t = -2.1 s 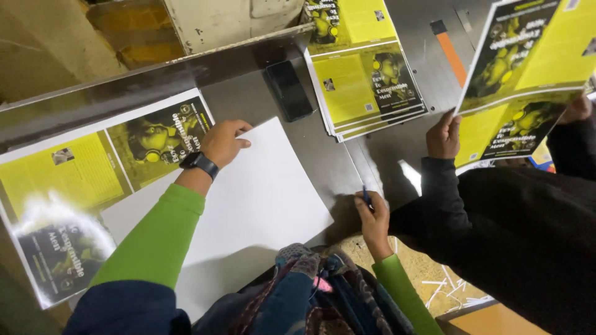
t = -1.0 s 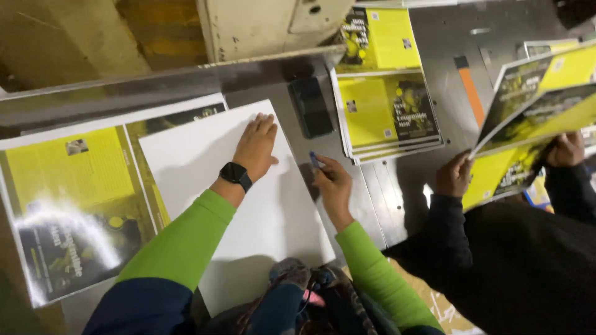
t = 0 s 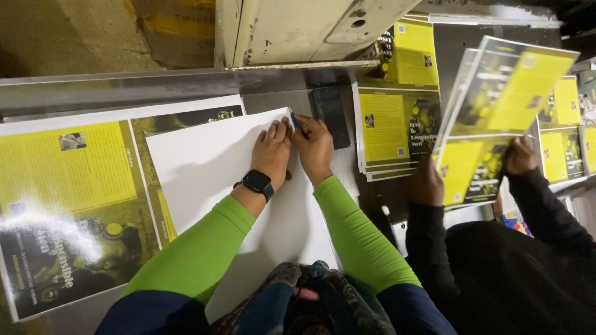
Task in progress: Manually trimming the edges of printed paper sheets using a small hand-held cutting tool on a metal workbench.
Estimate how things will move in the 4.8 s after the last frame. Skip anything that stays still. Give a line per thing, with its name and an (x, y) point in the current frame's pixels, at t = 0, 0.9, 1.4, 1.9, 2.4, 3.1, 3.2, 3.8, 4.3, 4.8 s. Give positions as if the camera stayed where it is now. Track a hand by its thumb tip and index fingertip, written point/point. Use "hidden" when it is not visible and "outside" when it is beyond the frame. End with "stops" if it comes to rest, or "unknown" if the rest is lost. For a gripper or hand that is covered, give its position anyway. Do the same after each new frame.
white paper sheet: (246, 212) (246, 212) (246, 212) (246, 212) (246, 212) (246, 212) (246, 212) (246, 212) (247, 224) (261, 227)
blue utility knife: (299, 125) (316, 179) (332, 225) (346, 272) (354, 283) (297, 129) (296, 127) (306, 153) (324, 149) (338, 134)
left hand: (281, 155)/(288, 134) (286, 175)/(290, 128) (301, 190)/(292, 124) (302, 191)/(291, 123) (296, 192)/(288, 125) (281, 175)/(289, 135) (281, 175)/(290, 133) (291, 179)/(288, 129) (278, 131)/(267, 114) (292, 116)/(288, 121)
right hand: (298, 133)/(296, 117) (316, 187)/(312, 175) (331, 230)/(326, 214) (343, 278)/(339, 262) (348, 282)/(348, 268) (297, 139)/(295, 124) (297, 137)/(295, 122) (304, 160)/(300, 147) (320, 156)/(319, 152) (313, 137)/(316, 138)

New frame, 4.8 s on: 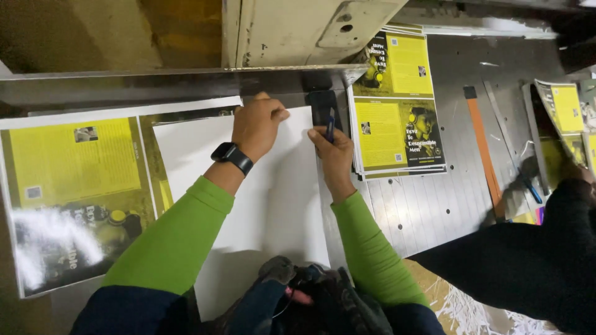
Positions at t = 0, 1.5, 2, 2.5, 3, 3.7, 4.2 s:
white paper sheet: (253, 209) (246, 189) (228, 202) (248, 206) (253, 230) (348, 196) (362, 203)
blue utility knife: (331, 128) (416, 293) (421, 279) (389, 260) (357, 267) (414, 254) (328, 234)
left hand: (287, 112)/(284, 117) (165, 106)/(163, 106) (127, 161)/(126, 162) (136, 206)/(128, 200) (144, 226)/(132, 213) (261, 192)/(256, 186) (278, 183)/(268, 163)
right hand: (307, 131)/(310, 133) (406, 298)/(414, 281) (416, 280)/(419, 265) (384, 261)/(382, 253) (355, 265)/(351, 250) (409, 259)/(416, 243) (328, 243)/(332, 230)

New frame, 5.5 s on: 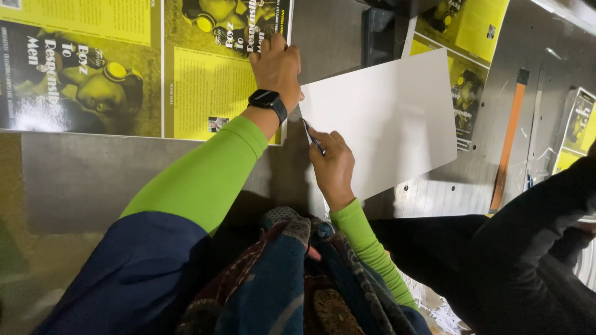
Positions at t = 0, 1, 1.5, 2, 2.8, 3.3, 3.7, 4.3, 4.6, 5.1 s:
white paper sheet: (382, 126) (380, 123) (382, 120) (384, 123) (389, 128) (389, 115) (363, 111) (352, 119) (317, 111) (295, 99)
blue utility knife: (315, 140) (331, 199) (342, 228) (346, 241) (322, 146) (346, 220) (380, 261) (366, 231) (382, 229) (373, 225)
left hand: (301, 98)/(294, 72) (299, 85)/(303, 86) (297, 88)/(302, 92) unknown
right hand: (317, 146)/(311, 129) (330, 204)/(327, 190) (338, 228)/(334, 214) (345, 243)/(343, 228) (311, 147)/(324, 143) (354, 208)/(355, 204) (374, 248)/(373, 248) (346, 222)/(348, 226) (365, 216)/(364, 216) (353, 219)/(350, 219)

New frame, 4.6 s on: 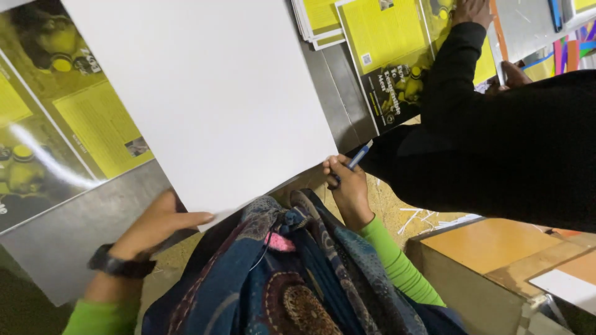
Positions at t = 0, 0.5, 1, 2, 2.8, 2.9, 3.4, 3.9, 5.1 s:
white paper sheet: (212, 84) (193, 84) (204, 77) (208, 81) (172, 133) (155, 149) (156, 143) stops
blue utility knife: (354, 161) (345, 161) (367, 216) (320, 151) (315, 129) (310, 117) (303, 94) (303, 116) (296, 100)
left hand: (210, 215)/(207, 186) (236, 204)/(222, 177) (246, 193)/(230, 171) (199, 168)/(198, 154) (227, 220)/(228, 220) (229, 213)/(234, 216) (234, 201)/(236, 203) (249, 185)/(258, 177) (277, 144)/(276, 101)
right hand: (329, 157)/(331, 157) (321, 166)/(320, 166) (366, 222)/(366, 215) (296, 160)/(300, 160) (286, 135)/(288, 137) (281, 124)/(284, 127) (277, 103)/(281, 104) (307, 126)/(305, 113) (297, 110)/(301, 97)

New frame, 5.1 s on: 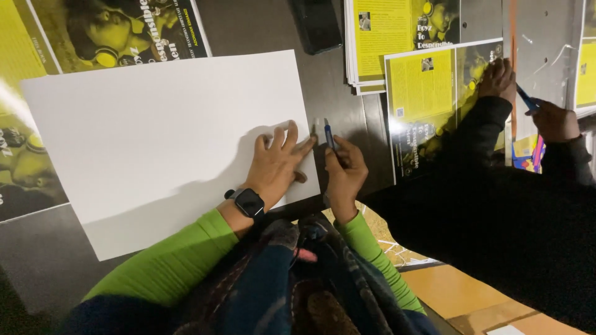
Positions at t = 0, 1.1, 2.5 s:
white paper sheet: (182, 149) (182, 149) (167, 143)
blue utility knife: (331, 140) (348, 184) (354, 226)
left hand: (303, 178)/(312, 137) (282, 188)/(283, 153) (77, 224)/(57, 225)
right hand: (329, 150)/(337, 138) (342, 188)/(344, 190) (355, 227)/(350, 217)

